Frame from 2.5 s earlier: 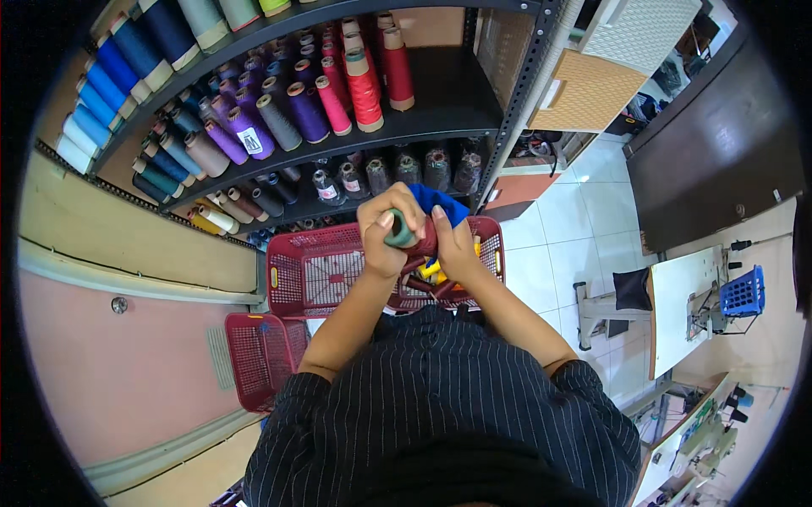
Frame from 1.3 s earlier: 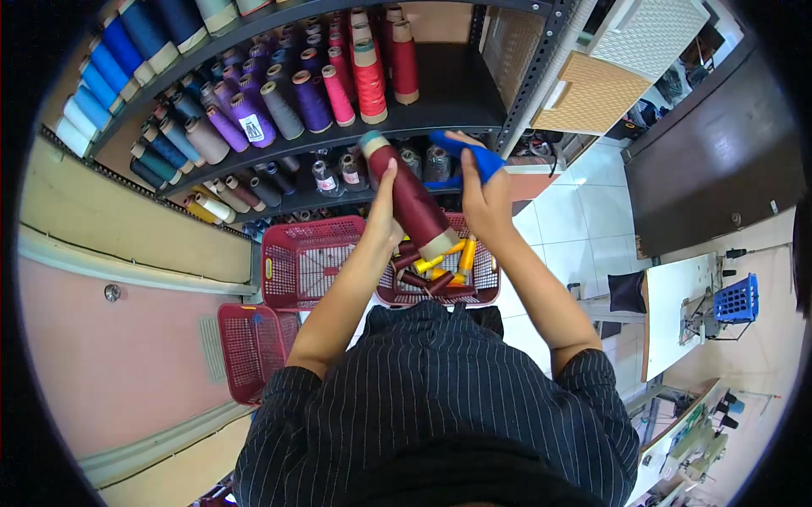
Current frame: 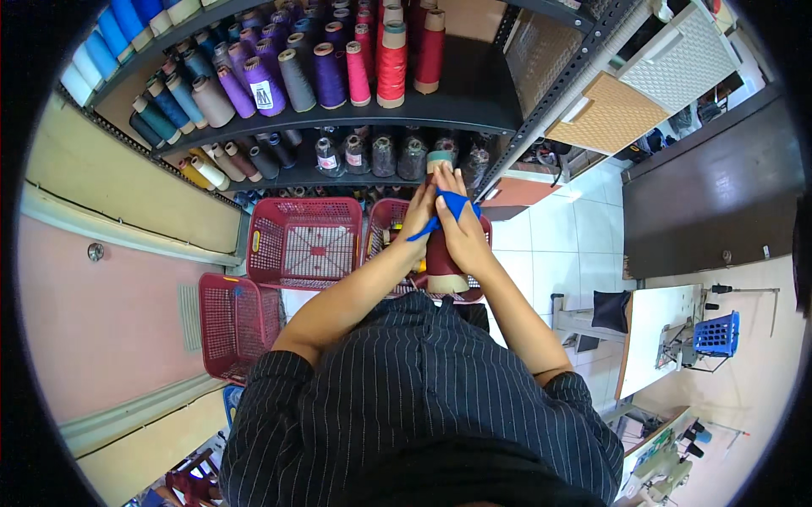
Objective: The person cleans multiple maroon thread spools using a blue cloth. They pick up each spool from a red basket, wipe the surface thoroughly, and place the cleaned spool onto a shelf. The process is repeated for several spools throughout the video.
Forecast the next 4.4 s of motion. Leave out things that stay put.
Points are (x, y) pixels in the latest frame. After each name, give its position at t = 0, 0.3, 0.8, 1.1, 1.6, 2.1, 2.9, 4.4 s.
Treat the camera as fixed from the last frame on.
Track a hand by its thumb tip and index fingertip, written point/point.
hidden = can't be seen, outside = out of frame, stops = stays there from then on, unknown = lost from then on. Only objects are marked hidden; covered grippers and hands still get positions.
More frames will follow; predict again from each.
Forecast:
maroon thread spool with green tip: (443, 241) (415, 198) (418, 205) (426, 214) (435, 194) (437, 237) (482, 247) (398, 183)
blue cloth: (450, 207) (459, 251) (463, 220) (474, 215) (541, 185) (487, 201) (485, 205) (496, 99)
left hand: (432, 181)/(440, 171) (402, 152)/(415, 157) (434, 182)/(431, 153) (448, 216)/(435, 169) (453, 161)/(442, 154) (439, 253)/(424, 244) (465, 250)/(461, 262) (324, 185)/(349, 205)
right hand: (440, 202)/(440, 170) (467, 221)/(456, 217) (474, 207)/(456, 212) (462, 211)/(448, 198) (556, 170)/(524, 150) (501, 186)/(468, 190) (472, 206)/(454, 206) (511, 82)/(513, 76)

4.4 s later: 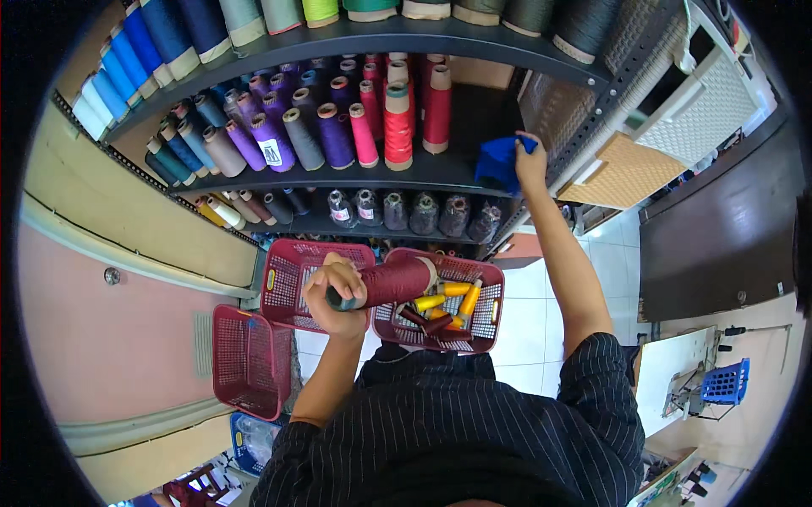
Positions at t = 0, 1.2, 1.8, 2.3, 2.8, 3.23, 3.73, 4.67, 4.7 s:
maroon thread spool with green tip: (387, 283) (439, 127) (434, 118) (430, 128) stops
blue cloth: (501, 162) (515, 172) stops
left hand: (318, 278)/(343, 296) (445, 157)/(423, 123) (442, 173)/(426, 137) (414, 218)/(413, 196) (367, 282)/(363, 269) (388, 321)/(384, 311) (388, 332)/(385, 325) (415, 339)/(412, 340) (419, 338)/(415, 339)
right hand: (518, 141)/(520, 134) (428, 153)/(451, 134) (422, 148)/(450, 130) (438, 191)/(469, 168) (488, 312)/(511, 295) (524, 356)/(546, 345) (496, 354)/(518, 339) (454, 344)/(457, 342) (456, 341)/(459, 340)

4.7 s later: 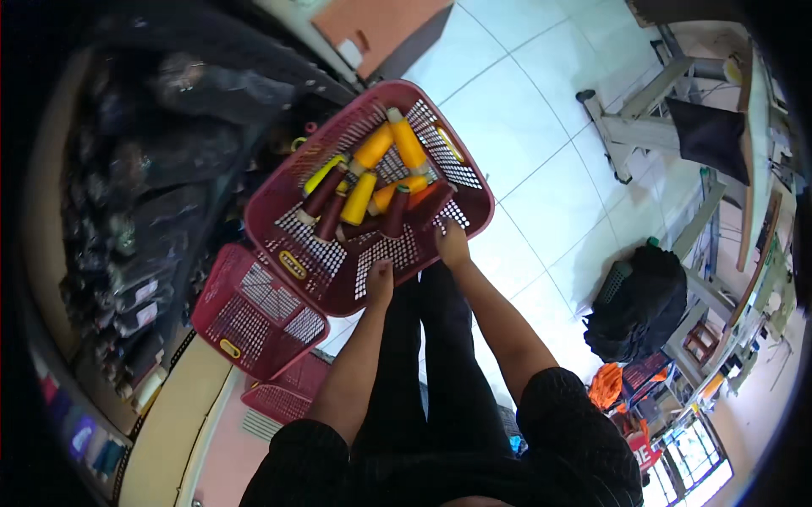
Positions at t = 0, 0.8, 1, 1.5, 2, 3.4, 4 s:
maroon thread spool with blue patterned tip: (430, 205) (424, 218) (425, 225) (474, 258) hidden outside hidden
left hand: (391, 262)/(389, 262) (413, 229)/(404, 238) (411, 235)/(403, 240) (354, 305)/(398, 288) outside unknown
right hand: (438, 227)/(441, 217) (435, 197)/(452, 192) (435, 199)/(451, 191) (510, 262)/(567, 226) unknown

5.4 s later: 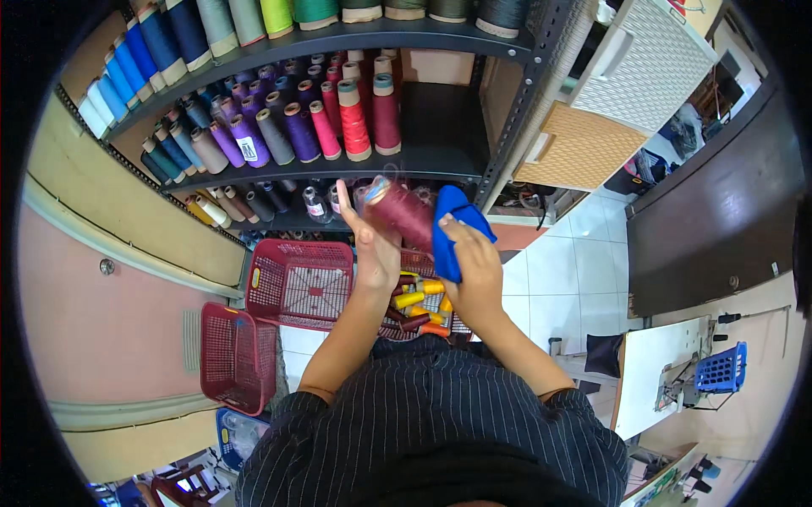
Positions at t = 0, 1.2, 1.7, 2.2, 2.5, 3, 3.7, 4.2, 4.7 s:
blue cloth: (454, 228) (496, 249) (341, 307) (242, 380) (214, 391) (221, 414) (318, 337) (351, 306) (408, 258)
maroon thread spool with blue patterned tip: (406, 213) (455, 318) (300, 372) (216, 403) (210, 425) (201, 448) (237, 425) (314, 374) (353, 302)
left hand: (357, 227)/(351, 178) (434, 330)/(415, 304) (282, 392)/(263, 355) (193, 395)/(191, 383) (188, 423)/(183, 410) (184, 450)/(181, 433) (193, 434)/(192, 412) (243, 382)/(251, 353) (302, 281)/(304, 266)
right hand: (442, 270)/(446, 225) (525, 232)/(496, 237) (357, 281)/(337, 296) (240, 375)/(252, 374) (231, 396)/(228, 381) (231, 421)/(239, 412) (327, 316)/(331, 316) (370, 305)/(359, 305) (416, 285)/(407, 234)

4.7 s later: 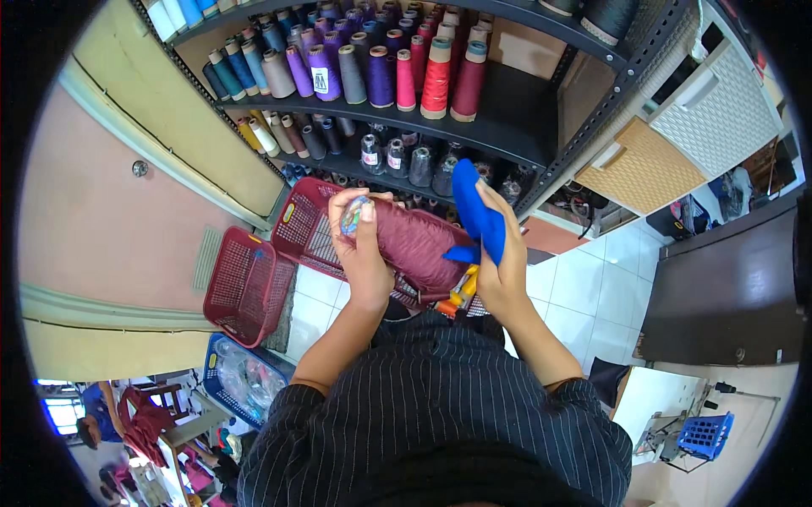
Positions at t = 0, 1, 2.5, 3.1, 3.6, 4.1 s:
blue cloth: (477, 213) (471, 249) (262, 245) (307, 259) (359, 262) (464, 227)
maroon thread spool with blue patterned tip: (409, 243) (433, 268) (204, 302) (222, 278) (291, 277) (419, 282)
left hand: (362, 207)/(367, 193) (436, 261)/(419, 237) (196, 333)/(184, 314) (212, 283)/(204, 239) (304, 292)/(279, 246) (409, 303)/(392, 246)
right hand: (472, 245)/(479, 191) (458, 255)/(444, 235) (257, 242)/(258, 240) (308, 250)/(313, 245) (352, 255)/(349, 249) (479, 220)/(467, 217)

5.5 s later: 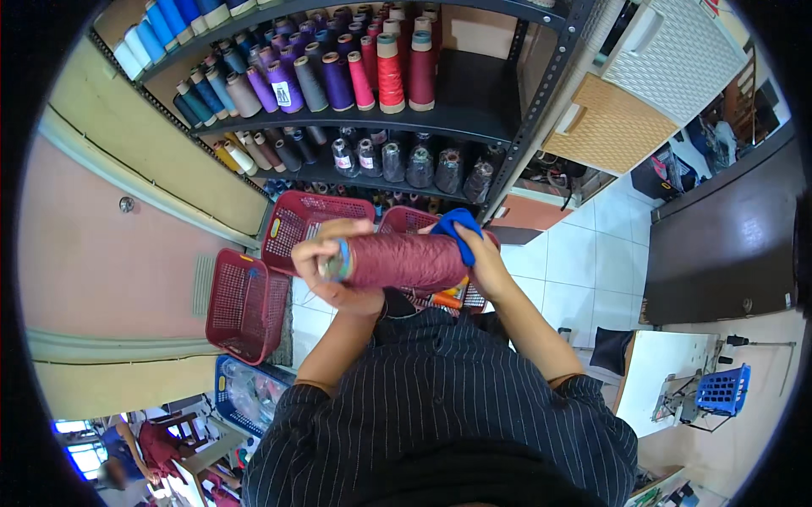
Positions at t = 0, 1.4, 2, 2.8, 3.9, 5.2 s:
blue cloth: (458, 232) (409, 173) (530, 114) (526, 134) stops
maroon thread spool with blue patterned tip: (398, 261) (269, 234) (252, 185) (383, 113) (468, 53) hidden
left hand: (316, 292)/(326, 237) (190, 249)/(204, 219) (191, 182)/(206, 166) (351, 80)/(369, 80) (475, 62)/(460, 52) (481, 83)/(470, 70)
right hand: (459, 224)/(439, 224) (435, 140)/(412, 154) (516, 136)/(523, 132) (380, 152)/(400, 104) (468, 58)/(473, 49) (477, 75)/(482, 68)

